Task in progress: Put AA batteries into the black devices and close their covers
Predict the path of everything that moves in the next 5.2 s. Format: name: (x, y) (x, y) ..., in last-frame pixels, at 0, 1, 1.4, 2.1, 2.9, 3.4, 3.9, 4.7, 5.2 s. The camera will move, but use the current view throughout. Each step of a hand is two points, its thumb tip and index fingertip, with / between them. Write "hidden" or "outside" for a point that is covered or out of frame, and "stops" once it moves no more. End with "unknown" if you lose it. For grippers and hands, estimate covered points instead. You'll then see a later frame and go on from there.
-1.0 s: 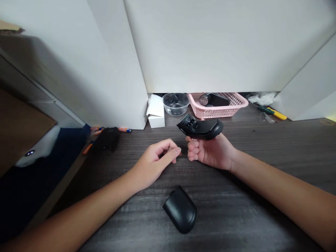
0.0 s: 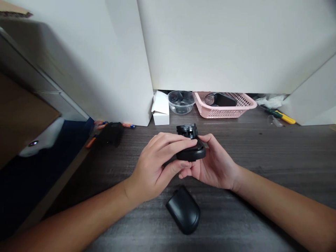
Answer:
black handheld lint remover: (190, 143) (183, 139) (183, 139) (166, 132) (163, 130) (163, 122) (180, 126) (176, 128) (193, 145)
black battery cover: (184, 209) (184, 209) (184, 209) (184, 209) (184, 158) (192, 147) (190, 149) (183, 145) (191, 154)
orange and blue AA battery: hidden (184, 154) (185, 156) (192, 163) (153, 155) stops
orange and blue AA battery: hidden (179, 150) (173, 148) (164, 144) (162, 146) hidden hidden hidden (160, 126)
left hand: (186, 161)/(198, 144) (179, 137)/(191, 143) (178, 138)/(187, 141) (170, 132)/(173, 129) (169, 135)/(171, 134) (170, 138)/(169, 131) (184, 143)/(184, 130) (183, 139)/(181, 129) (191, 151)/(197, 147)
right hand: (195, 137)/(184, 150) (185, 159)/(186, 156) (184, 163)/(183, 166) (173, 198)/(175, 181) (175, 172)/(181, 154) (182, 151)/(189, 145) (184, 145)/(184, 142) (178, 159)/(186, 140) (178, 180)/(190, 122)

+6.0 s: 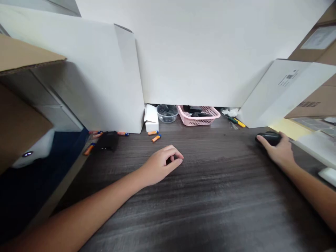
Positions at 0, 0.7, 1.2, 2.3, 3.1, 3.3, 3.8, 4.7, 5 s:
black handheld lint remover: (269, 139) (260, 129) stops
orange and blue AA battery: (156, 139) (156, 139) (156, 139) (175, 144) (184, 135) (184, 136) (175, 143) (156, 138) (161, 140)
orange and blue AA battery: (153, 133) (153, 133) (153, 133) (153, 133) (153, 133) (153, 133) (153, 133) (168, 135) (164, 139)
black handheld lint remover: (197, 112) (193, 111) (189, 109) (156, 132) (166, 137) (166, 136) (167, 138) (151, 133) (160, 133)
black battery cover: hidden hidden hidden (159, 144) (165, 151) (172, 164) (166, 193) stops
left hand: (182, 160)/(183, 161) (181, 159)/(182, 162) (179, 150)/(184, 154) (163, 137)/(160, 134) (168, 139)/(166, 136) (166, 137)/(166, 134) (170, 140)/(168, 138) (163, 137)/(156, 136) (167, 140)/(163, 138)
right hand: (255, 138)/(277, 132) (203, 118)/(200, 115) (198, 113)/(199, 105) (172, 147)/(171, 146) (178, 140)/(176, 141) (180, 141)/(176, 141) (172, 149)/(171, 141) (169, 140)/(171, 142) (165, 148)/(167, 148)

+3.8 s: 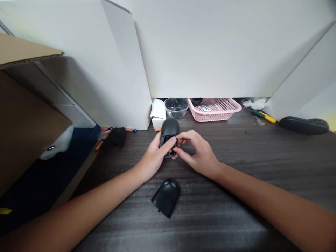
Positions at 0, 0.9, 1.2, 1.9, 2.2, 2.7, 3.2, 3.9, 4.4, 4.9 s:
orange and blue AA battery: (174, 146) (154, 137) (160, 141) (162, 143) (166, 143) hidden hidden hidden hidden hidden
orange and blue AA battery: (158, 130) (174, 132) (169, 137) (171, 143) (174, 141) hidden hidden hidden hidden hidden
black handheld lint remover: (170, 137) (149, 131) (158, 131) (163, 134) (167, 135) (173, 134) stops
left hand: (175, 137)/(174, 135) (168, 134)/(161, 133) (172, 138)/(168, 135) (180, 151)/(175, 137) (181, 147)/(178, 135) (177, 144)/(180, 134) stops
right hand: (177, 148)/(176, 139) (176, 136)/(178, 139) (170, 147)/(172, 146) (172, 143)/(168, 143) (182, 133)/(182, 138) (176, 135)/(183, 121) (178, 134)/(181, 121) (182, 129)/(180, 122) (178, 135)/(180, 124) (179, 134)/(181, 123)

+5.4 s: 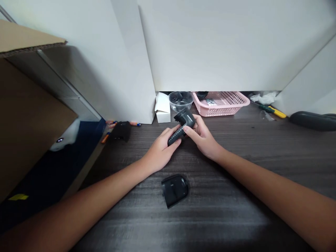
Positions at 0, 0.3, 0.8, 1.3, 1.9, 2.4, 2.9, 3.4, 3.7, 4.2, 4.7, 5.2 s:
orange and blue AA battery: hidden hidden hidden (176, 141) (173, 134) (176, 134) (181, 138) (182, 138) (183, 132) (183, 129) (183, 132) (183, 132)
orange and blue AA battery: hidden hidden hidden (179, 142) (176, 133) (178, 135) (178, 138) (170, 133) (171, 134) (170, 142) (176, 138) (176, 138)
black handheld lint remover: (182, 126) (182, 127) (182, 128) (179, 128) (172, 126) (175, 126) (175, 128) (165, 122) (165, 125) (168, 126) (162, 119) (163, 127)
left hand: (181, 139)/(184, 125) (183, 139)/(185, 125) (184, 141)/(188, 139) (178, 129)/(183, 142) (170, 123)/(183, 135) (173, 124)/(185, 133) (175, 126)/(182, 132) (166, 123)/(174, 126) (172, 128)/(172, 124) (173, 132)/(174, 131) (171, 132)/(167, 124) (161, 126)/(171, 130)
right hand: (184, 128)/(185, 118) (185, 128)/(186, 119) (183, 128)/(188, 122) (184, 127)/(184, 119) (180, 142)/(172, 138) (178, 143)/(178, 129) (179, 143)/(173, 129) (179, 142)/(172, 136) (182, 137)/(181, 133) (180, 141)/(179, 135) (182, 139)/(180, 134) (169, 201)/(174, 178)

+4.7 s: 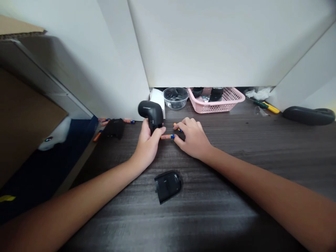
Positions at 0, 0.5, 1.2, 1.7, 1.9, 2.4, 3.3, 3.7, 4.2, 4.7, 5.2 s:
black handheld lint remover: (153, 116) (155, 125) (153, 120) (161, 123) (160, 119) (163, 122) (166, 118) (167, 120) (165, 116) (161, 113) (164, 111)
black battery cover: (169, 185) (167, 184) (170, 147) (160, 149) (165, 137) (173, 132) (180, 129) (176, 132) (172, 127) stops
left hand: (163, 129)/(159, 122) (152, 123)/(163, 128) (148, 110)/(155, 127) (151, 111)/(169, 120) (151, 112)/(167, 118) (158, 117)/(167, 124) (177, 135)/(171, 123) (176, 135)/(172, 127) (162, 124)/(166, 128) (168, 127)/(164, 121) (169, 128)/(163, 125)
right hand: (176, 137)/(174, 132) (159, 199)/(166, 175) (169, 151)/(174, 154) (160, 155)/(162, 155) (165, 142)/(170, 141) (173, 132)/(171, 120) (184, 120)/(186, 119) (179, 124)/(180, 124) (167, 136)/(171, 122) (169, 134)/(168, 122) (168, 134)/(175, 125)

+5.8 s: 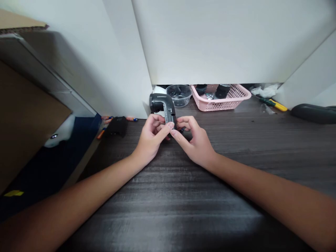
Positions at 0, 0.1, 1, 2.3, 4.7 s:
black handheld lint remover: (166, 109) (165, 110) (185, 114) (174, 119) hidden
black battery cover: (174, 121) (173, 124) (184, 127) hidden hidden
left hand: (174, 123)/(165, 124) (172, 123)/(164, 125) (166, 120)/(174, 129) (172, 121)/(174, 129) unknown
right hand: (171, 134)/(177, 122) (168, 140)/(173, 123) (169, 145)/(193, 95) (180, 133)/(183, 101) (174, 137)/(169, 129)

